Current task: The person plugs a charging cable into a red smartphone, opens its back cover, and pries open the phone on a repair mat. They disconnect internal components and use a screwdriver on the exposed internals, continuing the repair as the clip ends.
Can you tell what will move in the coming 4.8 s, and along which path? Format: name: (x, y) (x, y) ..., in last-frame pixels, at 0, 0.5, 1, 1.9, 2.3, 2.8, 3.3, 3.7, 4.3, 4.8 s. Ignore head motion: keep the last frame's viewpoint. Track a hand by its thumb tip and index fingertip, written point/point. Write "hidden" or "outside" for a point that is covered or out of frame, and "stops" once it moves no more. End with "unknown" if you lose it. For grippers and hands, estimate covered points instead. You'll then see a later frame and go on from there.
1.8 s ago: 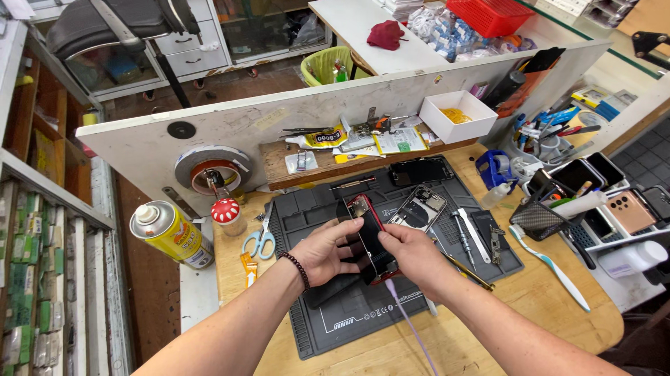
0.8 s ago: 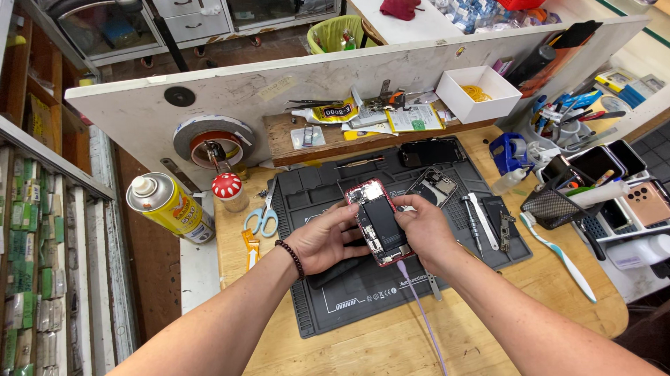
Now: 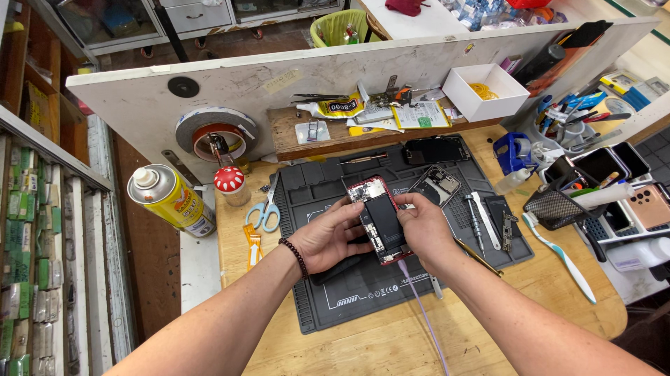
black phone display panel: hidden hidden hidden hidden (368, 213) (358, 195) hidden hidden hidden hidden
left hand: (360, 205)/(371, 194) (360, 207)/(369, 194) (359, 208)/(370, 195) (355, 205)/(371, 199) (381, 195)/(378, 200) (369, 197)/(376, 203) (365, 198)/(373, 201) stops
right hand: (397, 211)/(392, 203) (370, 192)/(373, 188) (370, 198)/(377, 188) (391, 200)/(384, 194) (385, 205)/(386, 195) (401, 212)/(396, 202) stops

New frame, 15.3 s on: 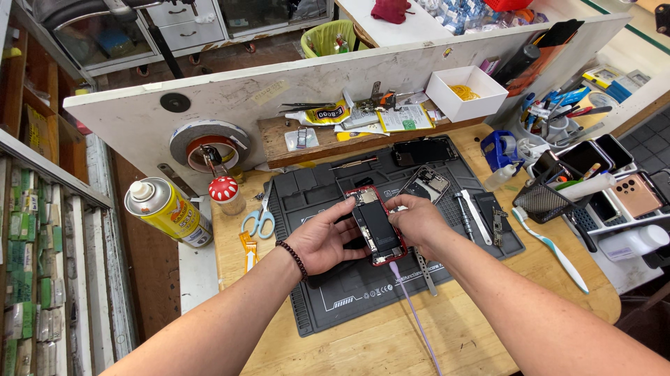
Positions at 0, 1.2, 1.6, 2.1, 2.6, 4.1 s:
red smartphone body: (376, 225) (380, 210) (372, 203) (378, 224) (370, 239) (334, 236)
black phone display panel: hidden (358, 208) (356, 205) (367, 210) (363, 224) (345, 203)
purple charging cable: (416, 317) (432, 325) (449, 339) (508, 355) hidden hidden
left hand: (350, 199)/(365, 202) (367, 178)/(367, 194) (356, 165)/(360, 181) (366, 240)/(349, 196) (348, 264)/(348, 199) (337, 206)/(341, 204)
right hand: (389, 215)/(382, 210) (387, 232)/(400, 241) (391, 241)/(399, 241) (459, 273)/(486, 269) (393, 228)/(393, 209) (356, 229)/(356, 221)

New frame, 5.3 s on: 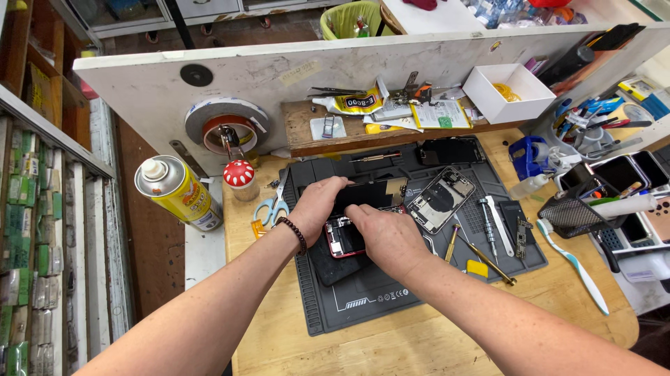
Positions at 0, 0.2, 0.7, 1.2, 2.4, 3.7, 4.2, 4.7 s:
black phone display panel: (368, 194) (372, 193) (370, 193) (368, 190) (370, 189) (349, 183) (305, 173) (307, 175)
left hand: (343, 180)/(357, 185) (343, 182)/(356, 187) (342, 178)/(354, 187) (343, 172)/(352, 182) (343, 172)/(353, 184) (331, 183)/(332, 177) (296, 174)/(280, 174) (304, 197)/(271, 181)
right hand: (371, 229)/(358, 219) (369, 234)/(347, 217) (361, 235)/(345, 224) (368, 214)/(367, 205) (362, 222)/(360, 217) (380, 210)/(386, 214) (424, 228)/(420, 237) (434, 234)/(435, 235)

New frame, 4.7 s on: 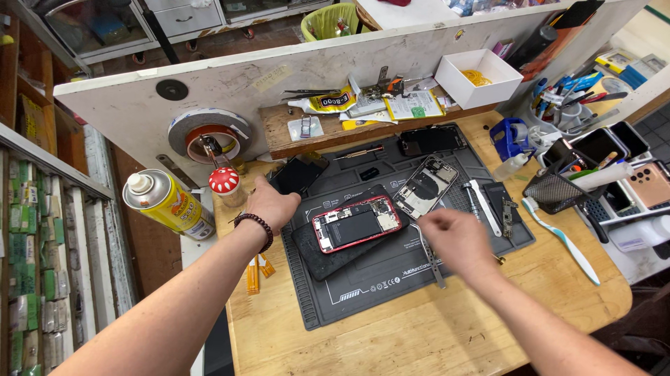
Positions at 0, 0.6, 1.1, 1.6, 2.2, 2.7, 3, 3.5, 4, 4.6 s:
perforated metal tweezers: (430, 258) (430, 258) (442, 208) (379, 223) (369, 221) (353, 215) (348, 214) stops
left hand: (295, 197)/(263, 185) (335, 231)/(323, 207) (340, 252)/(326, 216) (345, 252)/(335, 213) (345, 243)/(335, 206) (340, 210)/(342, 207) stops
right hand: (425, 221)/(426, 222) (433, 238)/(443, 236) (435, 223)/(446, 226) (383, 235)/(387, 228) (375, 231)/(379, 223) (358, 222)/(362, 221) (356, 221)/(360, 220) (357, 221)/(359, 220) (356, 220)/(360, 218) (353, 225)/(359, 219)

